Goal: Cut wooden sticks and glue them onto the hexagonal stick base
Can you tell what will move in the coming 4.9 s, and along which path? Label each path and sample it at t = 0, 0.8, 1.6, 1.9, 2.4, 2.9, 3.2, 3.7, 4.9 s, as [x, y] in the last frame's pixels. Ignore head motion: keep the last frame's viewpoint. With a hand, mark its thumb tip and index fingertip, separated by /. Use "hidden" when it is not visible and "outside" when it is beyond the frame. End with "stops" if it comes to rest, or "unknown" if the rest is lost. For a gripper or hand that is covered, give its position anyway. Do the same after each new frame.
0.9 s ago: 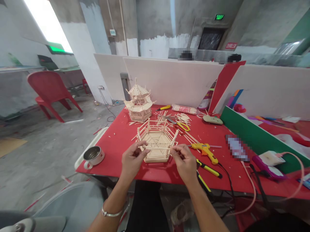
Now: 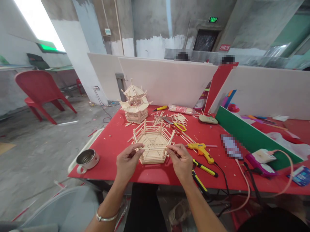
thin wooden stick: [154, 148] [154, 149] [162, 147] [169, 153] [178, 170] [184, 167] [186, 162] [186, 163] [188, 159]
yellow and black cutting pliers: [197, 168] [197, 168] [197, 168] [197, 168] [190, 164] [223, 178] [199, 180] [190, 173] [195, 169]
left hand: [143, 149]/[142, 145] [148, 151]/[148, 144] [164, 147]/[166, 147] [168, 154]/[171, 154] [186, 169]/[185, 171] [193, 167]/[188, 166] [196, 162]/[189, 160] [196, 163]/[195, 167] [199, 157]/[195, 169]
right hand: [168, 149]/[167, 147] [170, 148]/[166, 146] [170, 148]/[166, 146] [177, 157]/[174, 150] [191, 176]/[200, 161] [245, 188]/[211, 178] [215, 222]/[197, 175] [205, 205]/[196, 164] [208, 197]/[199, 162]

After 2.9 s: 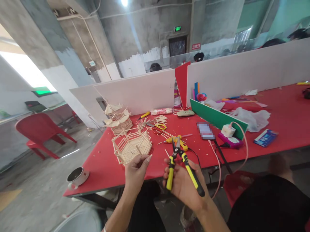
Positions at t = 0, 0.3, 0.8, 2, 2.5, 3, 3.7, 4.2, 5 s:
thin wooden stick: [144, 160] [143, 155] [141, 155] [142, 152] [141, 152] [141, 151] [144, 151] [144, 148] [134, 164]
yellow and black cutting pliers: [179, 160] [165, 168] [161, 164] [162, 160] [163, 160] [161, 161] [164, 166] [166, 146] [163, 134]
left hand: [150, 158]/[150, 159] [149, 153]/[148, 153] [148, 153]/[150, 157] [149, 148]/[149, 158] [150, 149]/[151, 157] [149, 147]/[147, 158] [151, 147]/[150, 156] [151, 145]/[152, 148] [141, 161]/[142, 161]
right hand: [186, 162]/[166, 162] [169, 196]/[161, 164] [167, 186]/[162, 156] [168, 179]/[161, 153] [167, 179]/[160, 153] [166, 180]/[159, 155] [166, 190]/[156, 173] [171, 157]/[172, 141] [165, 143]/[169, 130]

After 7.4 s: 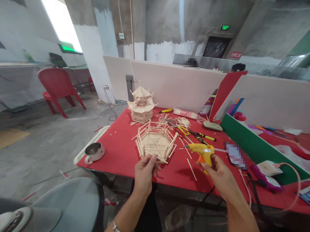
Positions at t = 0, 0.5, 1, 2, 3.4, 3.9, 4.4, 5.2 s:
thin wooden stick: [155, 159] [153, 161] [152, 159] [153, 157] [157, 149] stops
yellow hot glue gun: [202, 151] [170, 146] [165, 147] [164, 147] [191, 146] [191, 145] [190, 145] [189, 145]
left hand: [158, 156]/[158, 160] [155, 156]/[156, 158] [154, 153]/[156, 156] [155, 151]/[156, 155] [156, 146]/[155, 150] stops
right hand: [200, 162]/[202, 155] [164, 156]/[175, 150] [165, 154]/[171, 150] [169, 155]/[171, 151] [193, 156]/[199, 151] [194, 155]/[199, 149] [194, 155]/[198, 149] [193, 155]/[196, 150]

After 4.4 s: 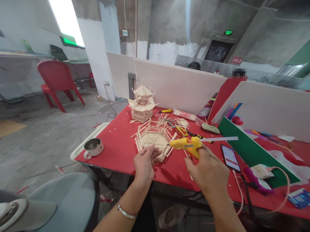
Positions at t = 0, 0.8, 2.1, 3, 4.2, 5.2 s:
thin wooden stick: [156, 148] [156, 148] [159, 146] [176, 156] [174, 162] [173, 162]
yellow and black cutting pliers: [196, 135] [196, 135] [198, 137] [197, 187] [179, 185] [179, 187]
yellow hot glue gun: [189, 144] [188, 144] [203, 168] stops
left hand: [156, 144]/[153, 148] [157, 144]/[154, 149] [159, 146]/[155, 147] [178, 155]/[172, 158] [175, 162]/[173, 163] [175, 163]/[173, 159]
right hand: [192, 154]/[196, 149] [191, 154]/[195, 150] [204, 141]/[207, 139] [197, 229]/[179, 190] [169, 208]/[164, 192] [169, 207]/[170, 182]

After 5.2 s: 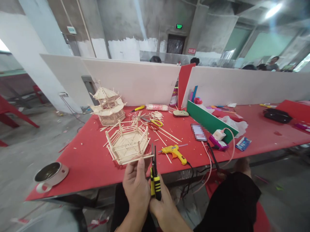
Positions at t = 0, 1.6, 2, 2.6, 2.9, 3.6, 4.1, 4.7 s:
thin wooden stick: [141, 158] [136, 162] [135, 162] [135, 161] [135, 160] [127, 153] [124, 151] [124, 148]
yellow and black cutting pliers: [155, 179] [154, 175] [154, 174] [155, 173] [164, 160] [167, 133] stops
left hand: [142, 159]/[142, 155] [144, 158]/[142, 160] [142, 158]/[141, 160] [143, 158]/[143, 159] [140, 157]/[140, 159] [130, 148]/[130, 159] [129, 147]/[128, 157] [125, 145]/[127, 153]
right hand: [149, 201]/[148, 177] [152, 194]/[153, 171] [156, 195]/[158, 167] [159, 192]/[162, 164] [163, 170]/[164, 153] [141, 155]/[137, 151] [137, 150]/[134, 150] [139, 147]/[138, 138]

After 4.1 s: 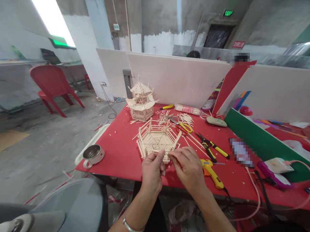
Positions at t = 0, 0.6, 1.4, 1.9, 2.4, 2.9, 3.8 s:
left hand: [165, 150]/[162, 160] [162, 147]/[160, 155] [165, 147]/[162, 158] [164, 152]/[163, 161] [156, 150]/[155, 138] [156, 148]/[158, 140] [155, 147]/[157, 147]
right hand: [172, 156]/[168, 154] [175, 153]/[175, 143] [169, 151]/[163, 148] [167, 150]/[165, 148] [167, 149]/[165, 147] [168, 149]/[165, 147] [185, 157]/[190, 147]

